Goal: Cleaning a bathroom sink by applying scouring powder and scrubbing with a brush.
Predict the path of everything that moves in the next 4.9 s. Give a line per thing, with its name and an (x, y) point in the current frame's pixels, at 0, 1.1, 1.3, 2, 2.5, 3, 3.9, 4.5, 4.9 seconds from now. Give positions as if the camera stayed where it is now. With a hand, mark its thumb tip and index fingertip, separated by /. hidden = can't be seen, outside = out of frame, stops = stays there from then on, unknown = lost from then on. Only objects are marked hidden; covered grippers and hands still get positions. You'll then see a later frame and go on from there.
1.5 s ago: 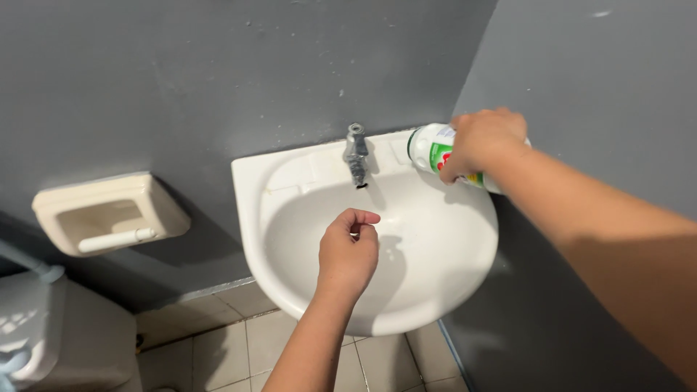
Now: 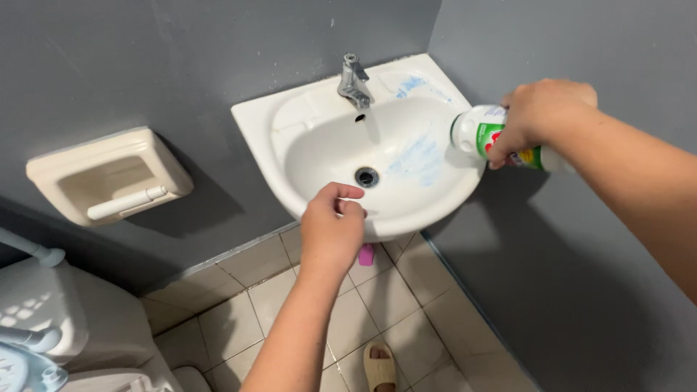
white scouring powder bottle with green label: (495, 138) (320, 101) (317, 120) (424, 183) (414, 185) (486, 185) (489, 92) (449, 61) (454, 68)
left hand: (350, 208)/(360, 198) (243, 224)/(247, 211) (254, 225)/(259, 213) (291, 274)/(297, 264) (307, 277)/(297, 252) (318, 279)/(307, 253) (340, 187)/(334, 168) (333, 157)/(330, 147) (336, 151)/(335, 141)
right hand: (495, 167)/(510, 121) (333, 141)/(329, 90) (328, 153)/(326, 96) (422, 213)/(424, 142) (426, 228)/(417, 155) (493, 228)/(487, 157) (489, 119)/(506, 57) (458, 94)/(457, 43) (457, 96)/(464, 54)

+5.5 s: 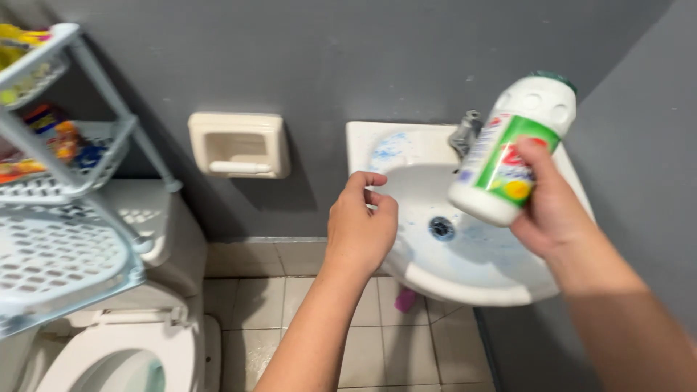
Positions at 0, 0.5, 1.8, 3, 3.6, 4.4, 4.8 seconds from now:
white scouring powder bottle with green label: (514, 150) (293, 185) (43, 163) (80, 174) (14, 186) (57, 155) (57, 155)
left hand: (383, 198)/(381, 186) (207, 275)/(182, 217) outside outside outside outside outside
right hand: (517, 141)/(498, 140) (201, 233)/(236, 179) outside (35, 217)/outside outside outside outside

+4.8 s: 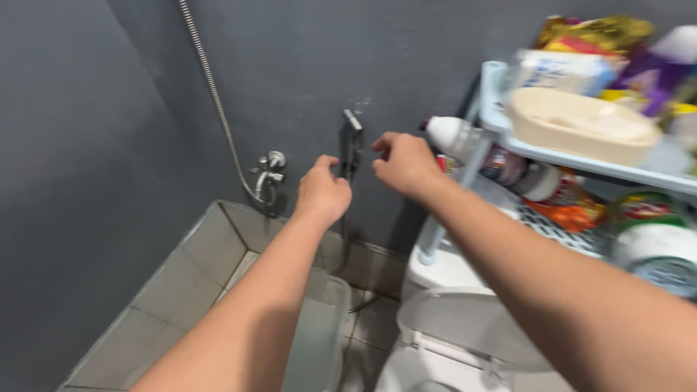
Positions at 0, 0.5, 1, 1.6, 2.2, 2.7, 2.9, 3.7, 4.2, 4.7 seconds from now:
metal bidet sprayer with hose: (352, 139) (352, 119) (358, 91) (576, 94) hidden hidden hidden outside outside outside
left hand: (336, 178)/(333, 161) (331, 150)/(321, 126) (354, 148)/(321, 109) (628, 151)/(547, 158) unknown
right hand: (377, 159)/(376, 148) (344, 132)/(360, 119) (352, 96)/(361, 92) (675, 60)/(621, 87) unknown

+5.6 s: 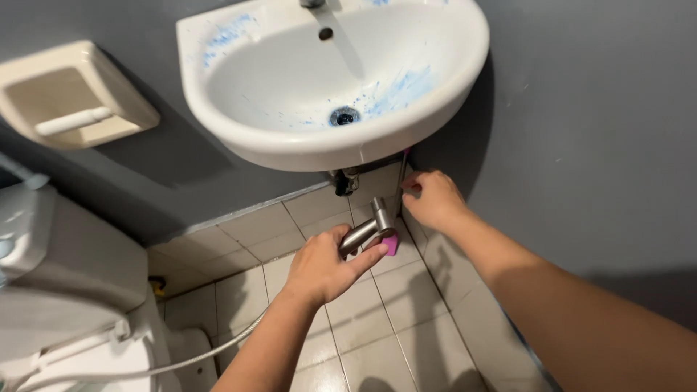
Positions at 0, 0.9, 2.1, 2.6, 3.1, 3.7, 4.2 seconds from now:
metal bidet sprayer with hose: (365, 230) (381, 212) (366, 207) (352, 207) (191, 178) hidden hidden
long-handled pink scrub brush: (399, 196) (399, 196) (405, 188) (408, 219) (379, 261) hidden hidden
left hand: (386, 253)/(355, 247) (392, 223)/(374, 222) (377, 213)/(366, 217) (363, 214)/(354, 225) (205, 184)/(208, 230) unknown
right hand: (408, 197)/(408, 186) (413, 177)/(416, 157) (408, 154)/(415, 149) (429, 206)/(418, 195) (393, 262)/(394, 253) unknown

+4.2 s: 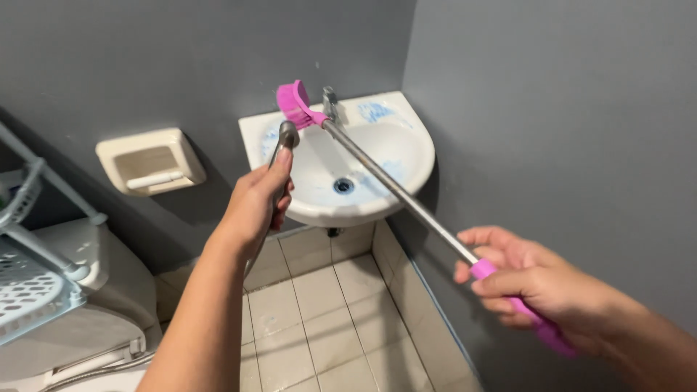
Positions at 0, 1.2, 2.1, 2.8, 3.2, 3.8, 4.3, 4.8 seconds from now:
metal bidet sprayer with hose: (283, 147) (303, 160) (296, 148) (303, 149) (308, 148) (314, 151) stops
long-handled pink scrub brush: (408, 200) (474, 232) (431, 165) (408, 143) (418, 155) (431, 148) (434, 138) (432, 126)
left hand: (283, 151)/(286, 193) (300, 151)/(302, 194) (307, 147)/(304, 186) (313, 149)/(309, 188) (320, 152)/(312, 189) (326, 154)/(315, 192) stops
right hand: (475, 279)/(454, 254) (551, 263)/(535, 254) (477, 195)/(472, 171) (456, 182)/(445, 162) (453, 200)/(440, 174) (448, 193)/(434, 172) (458, 185)/(443, 164) (457, 176)/(441, 154)

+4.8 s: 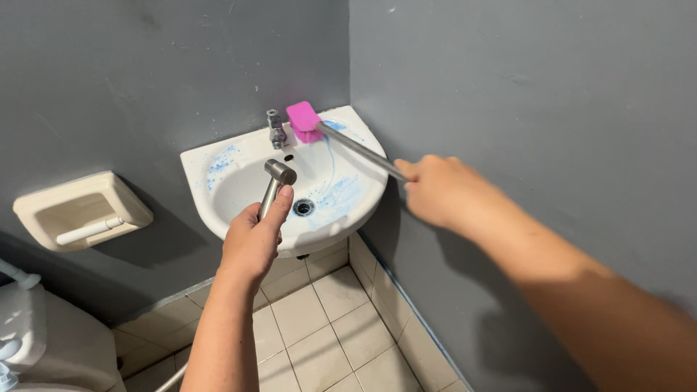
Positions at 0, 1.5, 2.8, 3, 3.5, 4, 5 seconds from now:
metal bidet sprayer with hose: (274, 185) (276, 182) (262, 175) (269, 176) (279, 176) (277, 175) (283, 172)
long-handled pink scrub brush: (379, 161) (385, 168) (424, 178) (417, 173) (421, 185) (428, 192) (387, 154)
left hand: (289, 189)/(282, 226) (291, 188)/(284, 225) (276, 179)/(269, 217) (284, 180)/(276, 219) (295, 183)/(286, 218) (294, 180)/(285, 215) (300, 179)/(288, 214)
right hand: (423, 189)/(405, 168) (434, 198)/(419, 172) (469, 223)/(451, 189) (463, 218)/(449, 187) (465, 239)/(453, 205) (475, 249)/(460, 212) (434, 193)/(417, 163)

